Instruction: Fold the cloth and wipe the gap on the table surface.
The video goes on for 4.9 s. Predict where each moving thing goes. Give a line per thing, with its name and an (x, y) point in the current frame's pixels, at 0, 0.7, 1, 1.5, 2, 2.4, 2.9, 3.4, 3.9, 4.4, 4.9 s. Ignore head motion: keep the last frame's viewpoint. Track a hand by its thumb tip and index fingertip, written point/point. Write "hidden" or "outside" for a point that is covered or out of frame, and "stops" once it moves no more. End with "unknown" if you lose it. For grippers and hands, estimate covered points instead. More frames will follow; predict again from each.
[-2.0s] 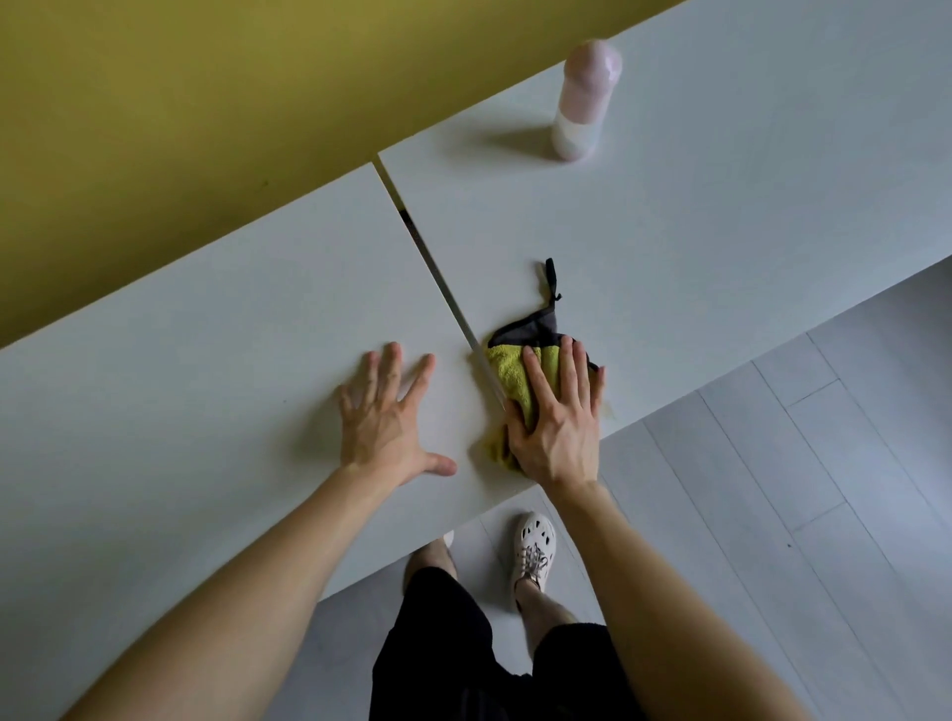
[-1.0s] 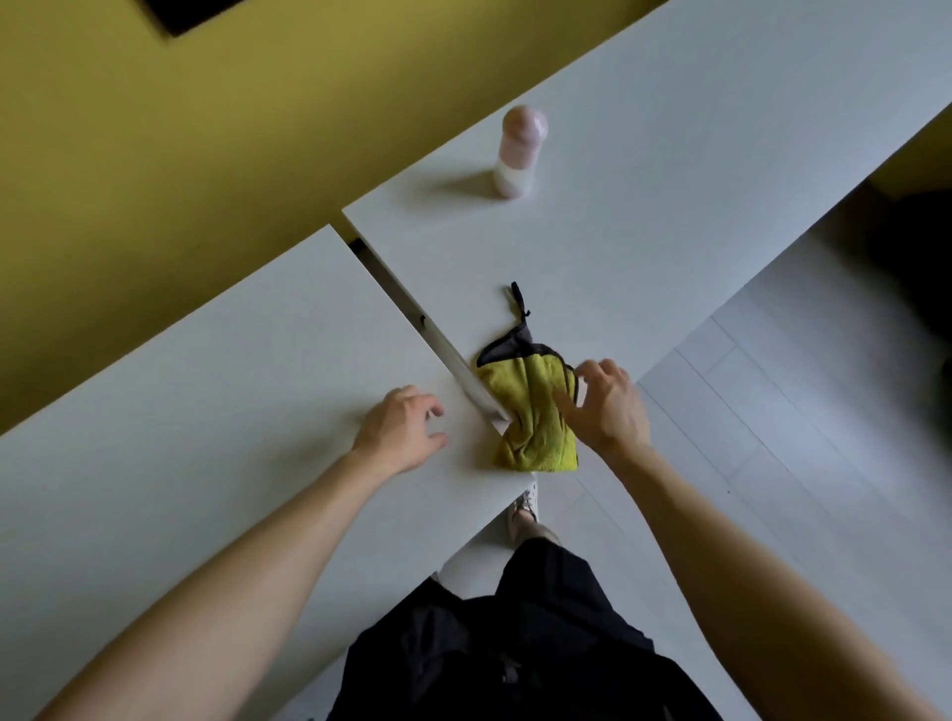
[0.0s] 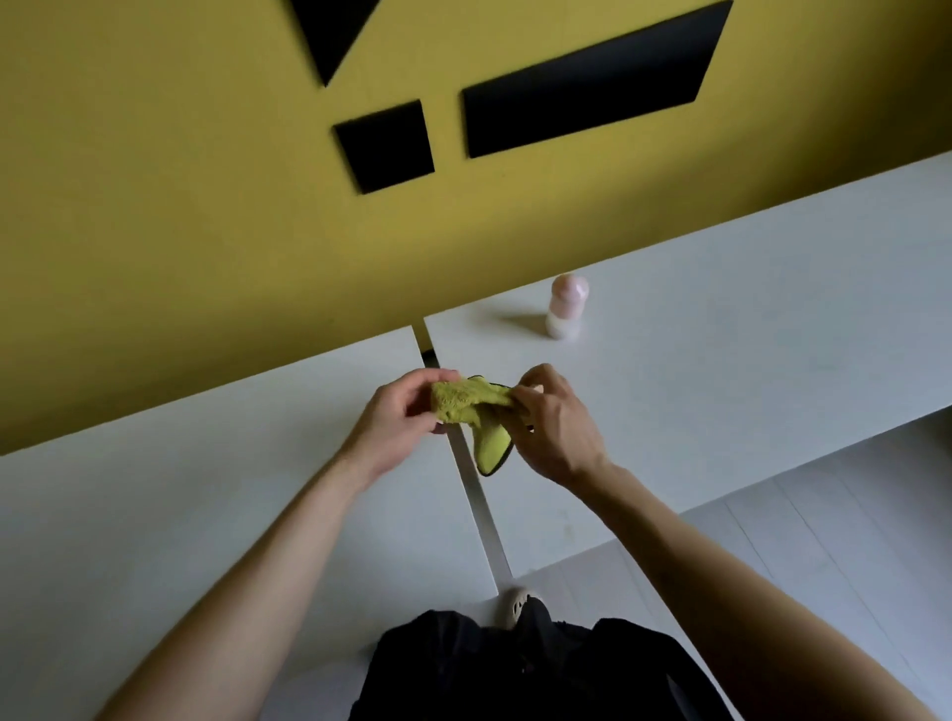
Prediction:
yellow-green cloth with black trim: (479, 413) (367, 425) (374, 432) (443, 369) (420, 354) (412, 338) (412, 334) (413, 345) (425, 377) (431, 407) (441, 430)
left hand: (433, 418)/(457, 388) (323, 364)/(306, 386) (342, 394)/(359, 402) (395, 415)/(384, 380) (377, 431)/(370, 389) (378, 432)/(369, 390) (378, 432)/(369, 389) (378, 431)/(371, 389) (378, 428)/(369, 389) (380, 426)/(372, 389) (387, 496)/(395, 467)
right hand: (499, 413)/(509, 412) (398, 403)/(415, 405) (353, 427)/(379, 402) (445, 387)/(450, 377) (432, 355)/(434, 357) (424, 341)/(425, 343) (421, 338)/(425, 337) (424, 366)/(429, 332) (435, 412)/(439, 372) (426, 416)/(441, 397) (436, 435)/(448, 417)

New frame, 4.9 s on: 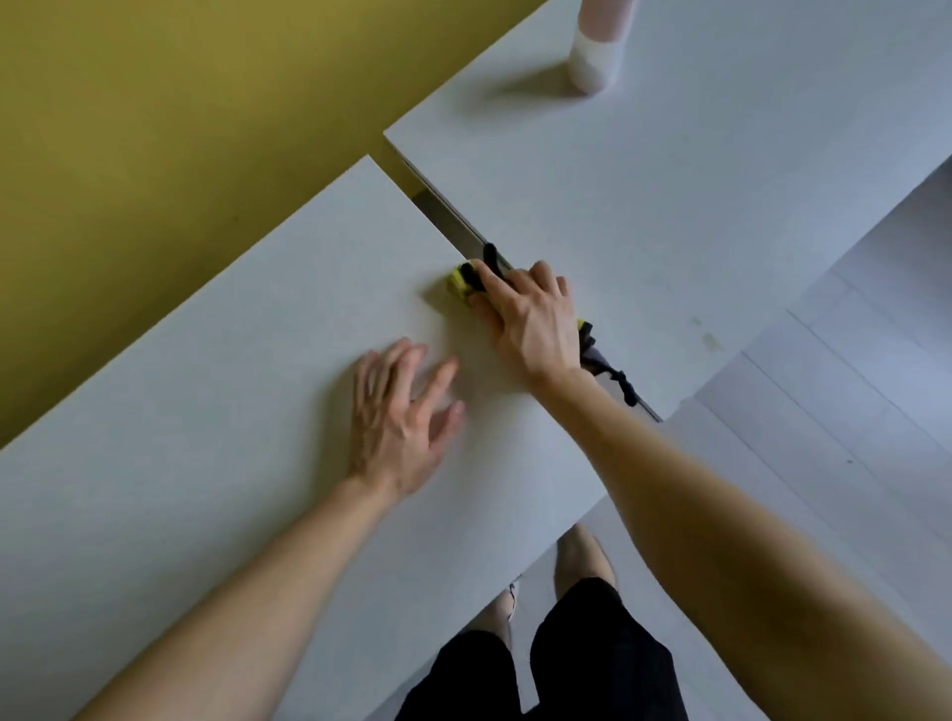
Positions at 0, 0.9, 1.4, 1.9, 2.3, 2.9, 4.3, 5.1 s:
yellow-green cloth with black trim: (480, 282) (558, 361) (673, 487) (591, 505) (517, 583) (508, 586) (533, 558) outside
left hand: (450, 393)/(443, 354) (475, 428)/(469, 377) (474, 427)/(469, 376) (483, 430)/(474, 381) (434, 566)/(458, 518) (430, 581)/(457, 531) (441, 561)/(470, 515) (317, 654)/(339, 617)
right hand: (483, 289)/(485, 260) (562, 364)/(567, 340) (689, 483)/(691, 457) (587, 508)/(620, 476) (500, 598)/(540, 564) (490, 598)/(530, 569) (513, 579)/(551, 551) outside

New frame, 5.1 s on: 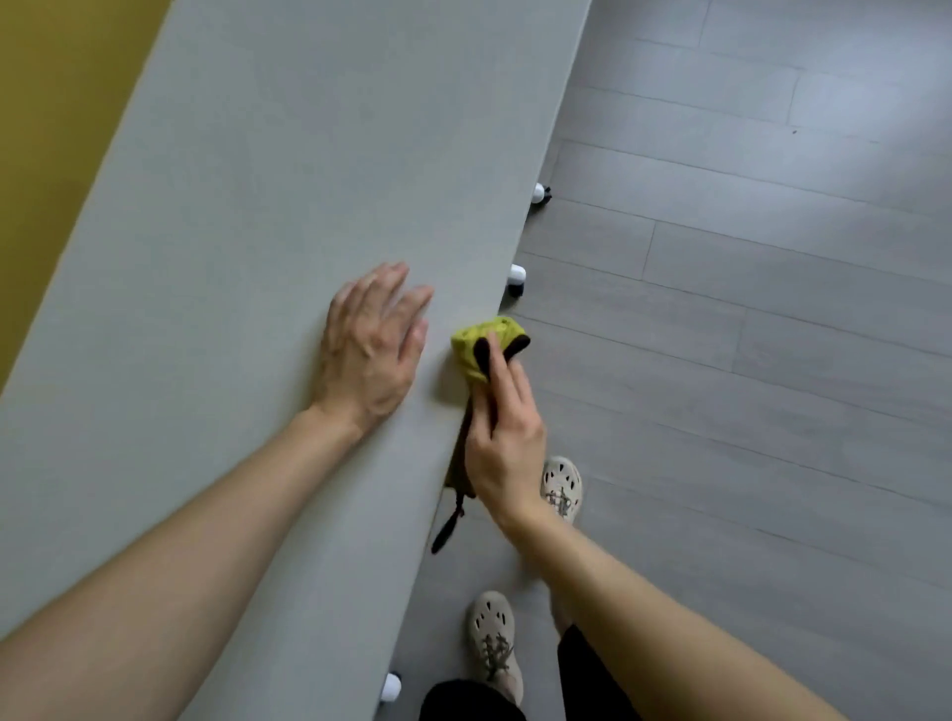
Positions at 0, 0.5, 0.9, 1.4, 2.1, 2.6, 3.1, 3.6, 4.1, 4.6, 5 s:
yellow-green cloth with black trim: (483, 354) (428, 541) (470, 401) (489, 318) (442, 455) (414, 535) outside outside outside outside outside
left hand: (417, 315)/(419, 285) (359, 510)/(360, 454) (359, 509)/(361, 452) (358, 510)/(360, 452) (360, 507)/(360, 451) (300, 716)/(307, 658) outside outside outside outside outside
right hand: (476, 383)/(487, 327) (424, 576)/(433, 522) (459, 447)/(474, 386) (486, 345)/(496, 294) (428, 480)/(440, 436) (406, 560)/(417, 510) outside outside outside outside outside

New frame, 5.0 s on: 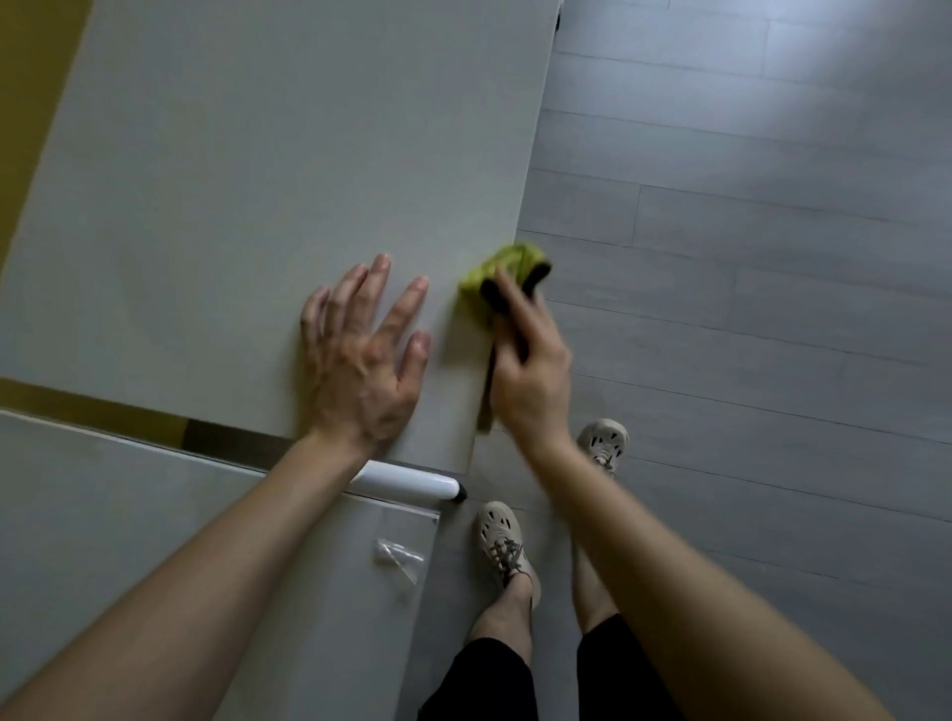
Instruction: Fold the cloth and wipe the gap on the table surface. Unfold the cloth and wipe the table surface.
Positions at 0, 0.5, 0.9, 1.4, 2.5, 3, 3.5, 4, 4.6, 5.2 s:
yellow-green cloth with black trim: (501, 282) (470, 444) (542, 565) (260, 383) outside (27, 376) outside (11, 374) (28, 362) outside
left hand: (420, 327)/(415, 273) (419, 324)/(415, 272) (416, 400)/(444, 383) (280, 365)/(233, 355) (93, 420)/outside (129, 362)/(11, 386) (93, 373)/outside (95, 381)/(19, 375) (85, 357)/(3, 368) (67, 362)/outside
right hand: (493, 324)/(490, 265) (478, 479)/(466, 426) (533, 514)/(527, 414) (289, 255)/(294, 265) (157, 294)/(98, 260) (152, 293)/(96, 259) (154, 293)/(95, 261) (169, 310)/(98, 272) stops

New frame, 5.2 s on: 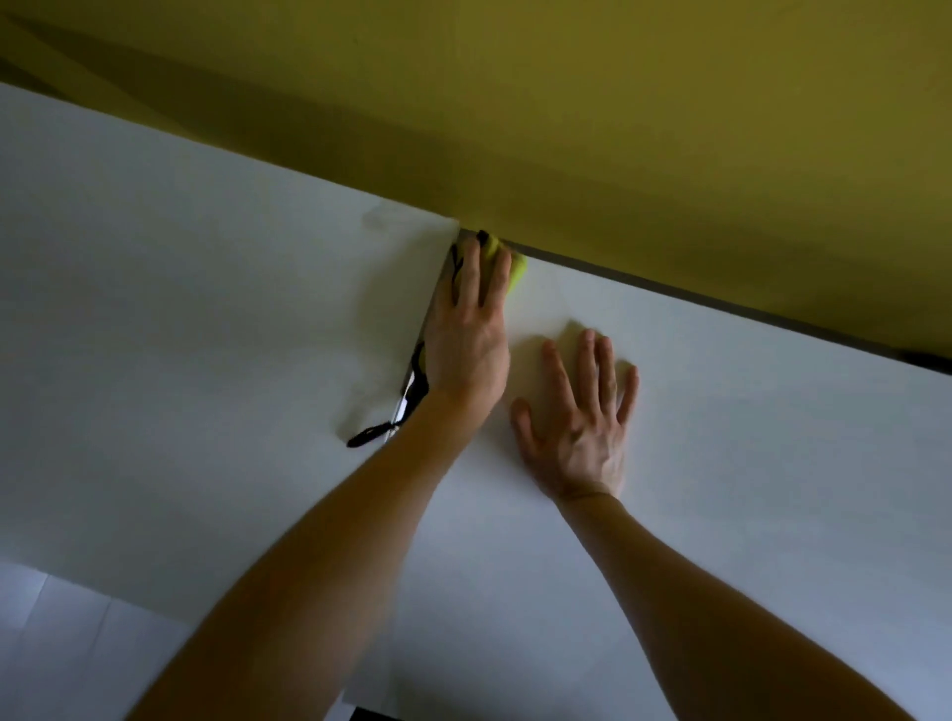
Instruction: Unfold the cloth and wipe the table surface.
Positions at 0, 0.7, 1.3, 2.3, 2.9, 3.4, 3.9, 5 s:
yellow-green cloth with black trim: (497, 268) (458, 362) (443, 415) (417, 503) (449, 393) (473, 322) (570, 359) (618, 274)
left hand: (480, 318)/(492, 256) (439, 416)/(451, 346) (423, 474)/(442, 402) (402, 548)/(423, 483) (440, 428)/(452, 370) (460, 360)/(478, 297) (560, 389)/(607, 294) (516, 374)/(506, 326)
right hand: (525, 398)/(564, 341) (521, 395)/(557, 337) (527, 424)/(545, 387) (497, 503)/(523, 446) (489, 505)/(510, 450) (556, 392)/(572, 352) (693, 363)/(708, 342) (609, 261)/(629, 288)

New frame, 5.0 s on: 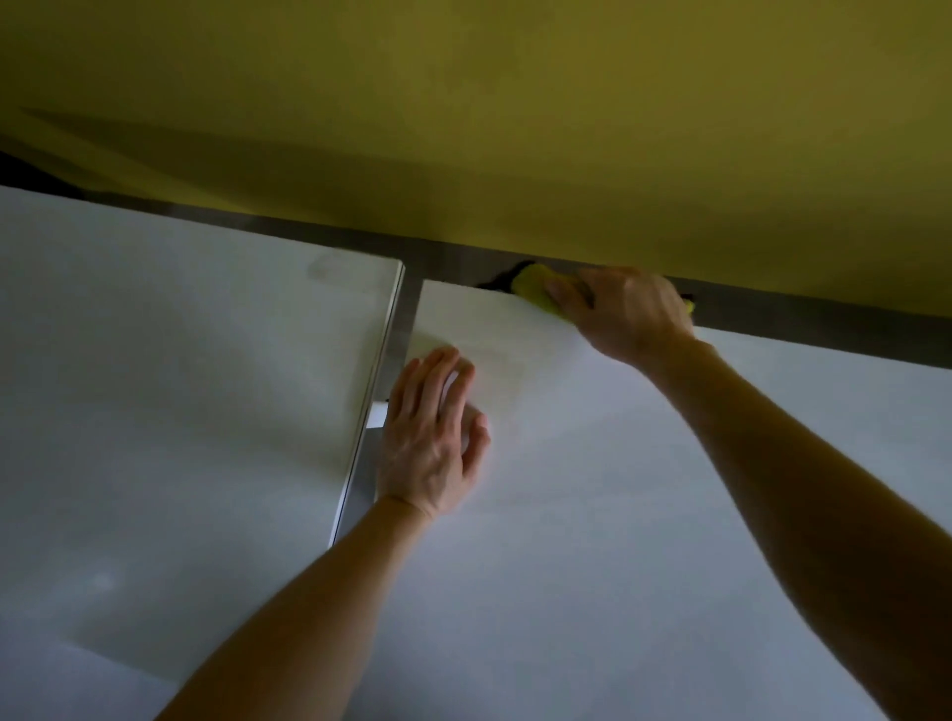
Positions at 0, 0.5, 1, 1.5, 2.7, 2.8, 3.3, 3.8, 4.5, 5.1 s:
yellow-green cloth with black trim: (573, 294) (518, 292) (485, 285) (473, 283) (790, 330) (668, 310) (922, 347) outside outside outside
left hand: (475, 410)/(460, 361) (476, 409)/(462, 361) (478, 407)/(462, 360) (472, 407)/(474, 361) (728, 483)/(734, 431) (721, 485)/(714, 437) (722, 483)/(726, 427) (728, 479)/(732, 426) (738, 479)/(737, 426) (905, 509)/(856, 451)
right hand: (558, 283)/(589, 307) (500, 285)/(519, 292) (469, 287)/(486, 284) (424, 275)/(446, 277) (748, 315)/(752, 330) (635, 300)/(641, 315) (870, 328)/(865, 337) outside outside outside

